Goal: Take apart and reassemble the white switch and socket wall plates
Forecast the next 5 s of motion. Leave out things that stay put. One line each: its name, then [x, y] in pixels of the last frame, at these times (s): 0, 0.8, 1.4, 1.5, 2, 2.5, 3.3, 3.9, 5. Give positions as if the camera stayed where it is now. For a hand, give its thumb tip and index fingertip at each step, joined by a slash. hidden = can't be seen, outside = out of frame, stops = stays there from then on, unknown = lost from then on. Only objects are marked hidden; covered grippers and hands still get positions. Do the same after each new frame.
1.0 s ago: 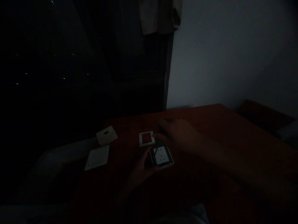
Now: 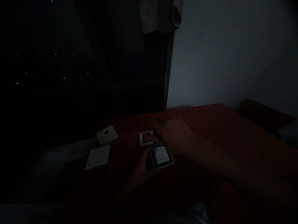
green-handled screwdriver: [156, 137] [154, 139] [173, 133] [174, 133] [173, 140] [179, 139] [172, 144] [170, 146] [171, 147]
white socket cover frame: [147, 138] [147, 138] [147, 138] [147, 138] [148, 138] [147, 135] [163, 154] stops
left hand: [159, 169]/[153, 147] [160, 170]/[152, 146] [159, 170]/[153, 147] [159, 172]/[152, 146] [145, 145]/[148, 141] [147, 143]/[150, 142] [158, 166]/[162, 158] [157, 166]/[152, 146] [158, 169]/[152, 146]
right hand: [151, 136]/[153, 130] [154, 140]/[151, 134] [171, 124]/[176, 127] [178, 122]/[182, 128] [180, 139]/[175, 145] [176, 145]/[175, 147] [170, 152]/[170, 151] [170, 152]/[168, 150] [170, 153]/[169, 154]

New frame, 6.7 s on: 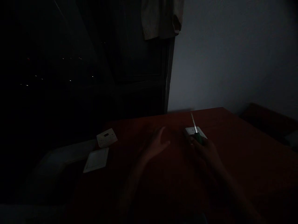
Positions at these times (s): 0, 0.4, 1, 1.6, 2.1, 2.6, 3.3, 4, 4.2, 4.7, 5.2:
green-handled screwdriver: [197, 134] [171, 150] [171, 150] [176, 150] [179, 148] [178, 148] [172, 149] [176, 144] [179, 143] [186, 188] [183, 193]
off-white switch back box: [107, 138] [116, 135] [129, 132] [165, 160] [163, 161] [163, 161] [163, 160] [169, 155] stops
dark switch base plate: [96, 161] [96, 161] [96, 161] [96, 161] [96, 161] [99, 160] [100, 159] [154, 164] stops
white switch cover frame: [96, 160] [96, 160] [96, 160] [96, 160] [96, 160] [99, 160] [101, 158] [154, 163] stops
right hand: [190, 138]/[192, 142] [167, 156]/[168, 160] [169, 155]/[169, 161] [171, 155]/[170, 155] [174, 154]/[172, 155] [174, 154]/[173, 158] [172, 158]/[172, 157] [179, 153]/[176, 148] [181, 152]/[178, 148] [195, 204]/[187, 186] [192, 208]/[184, 190]

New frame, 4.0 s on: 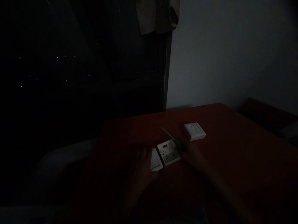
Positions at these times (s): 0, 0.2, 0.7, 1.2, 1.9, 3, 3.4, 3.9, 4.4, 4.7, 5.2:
green-handled screwdriver: [175, 141] [178, 140] [186, 183] [183, 189] [180, 186] [183, 172] [185, 170] [184, 170] [181, 161] [178, 157] [182, 172]
dark switch base plate: [153, 161] [154, 159] [154, 161] [155, 161] [155, 161] [154, 163] [152, 167] [152, 170] [152, 172] stops
white switch cover frame: [154, 161] [155, 159] [155, 160] [155, 160] [155, 160] [144, 141] stops
white switch rocker: hidden hidden hidden hidden hidden [156, 160] [155, 165] [156, 169] stops
white switch rocker: hidden hidden hidden hidden hidden [149, 163] [149, 168] [149, 171] [149, 172] stops
left hand: [154, 170]/[152, 148] [158, 170]/[152, 147] [153, 171]/[153, 149] [153, 171]/[153, 149] [156, 171]/[155, 149] [153, 159]/[151, 144] [154, 177]/[155, 154] [154, 179]/[155, 158] [156, 181]/[156, 159] stops
right hand: [179, 149]/[175, 145] [180, 149]/[178, 144] [195, 198]/[187, 181] [192, 202]/[184, 185] [184, 190]/[176, 179] [186, 182]/[181, 171] [194, 180]/[184, 170] [195, 179]/[181, 171] [185, 164]/[179, 164] [183, 162]/[179, 162] [186, 174]/[179, 173]

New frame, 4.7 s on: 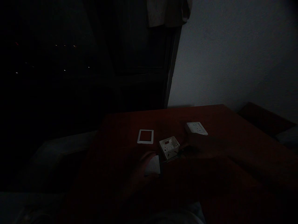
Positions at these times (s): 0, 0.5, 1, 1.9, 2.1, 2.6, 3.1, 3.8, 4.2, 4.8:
green-handled screwdriver: [181, 152] [183, 167] [182, 171] [177, 162] [172, 158] [171, 158] [173, 161] [174, 167] [174, 168] [175, 172]
white switch rocker: [156, 164] [156, 164] [148, 136] stops
left hand: [157, 176]/[157, 155] [155, 175]/[157, 154] [152, 141]/[147, 134] [148, 173]/[150, 155] stops
right hand: [185, 157]/[180, 158] [187, 169]/[180, 168] [189, 174]/[183, 176] [181, 169]/[174, 168] [175, 160]/[174, 162] [174, 156]/[176, 161] [179, 161]/[178, 166] [180, 168]/[173, 170] [179, 169]/[171, 170] [178, 172]/[175, 179]

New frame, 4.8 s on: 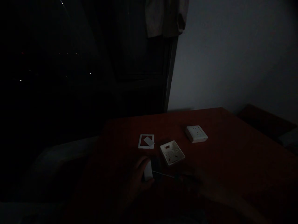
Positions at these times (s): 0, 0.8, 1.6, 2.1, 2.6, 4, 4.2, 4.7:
green-handled screwdriver: [177, 178] [185, 171] [180, 149] [180, 152] [180, 153] [177, 154] stops
off-white switch back box: [172, 153] [172, 153] [172, 152] [172, 157] [173, 159] [172, 161] stops
dark switch base plate: [153, 171] [152, 170] [150, 170] [165, 158] [167, 157] stops
white switch rocker: [148, 170] [142, 139] stops
left hand: [149, 179]/[152, 160] [144, 149]/[149, 138] [148, 179]/[151, 156] [164, 169]/[164, 147] [167, 167]/[168, 148] stops
right hand: [180, 178]/[178, 185] [189, 173]/[187, 178] [182, 155]/[179, 152] [180, 157]/[177, 160] [180, 157]/[178, 162] [178, 159]/[176, 164] stops

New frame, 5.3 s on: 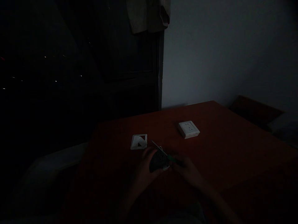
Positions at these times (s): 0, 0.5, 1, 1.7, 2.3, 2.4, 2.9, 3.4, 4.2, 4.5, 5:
green-handled screwdriver: [168, 156] [168, 156] [172, 152] [172, 152] [172, 152] [172, 152] [172, 152] [172, 152] [172, 152] [172, 152] [174, 147]
left hand: [159, 169]/[159, 151] [159, 169]/[159, 151] [135, 160]/[135, 151] [125, 167]/[128, 162] [126, 167]/[131, 162] [130, 167]/[134, 163] [149, 159]/[152, 158] [160, 155]/[163, 156] [161, 156]/[163, 158] [163, 156]/[164, 157] [153, 169]/[152, 149]
right hand: [170, 162]/[167, 165] [170, 162]/[168, 166] [173, 157]/[173, 164] [172, 157]/[173, 164] [172, 158]/[172, 163] [172, 158]/[173, 164] [172, 157]/[173, 165] [173, 157]/[174, 165] [173, 157]/[174, 164] [173, 157]/[174, 165] [182, 159]/[178, 148]

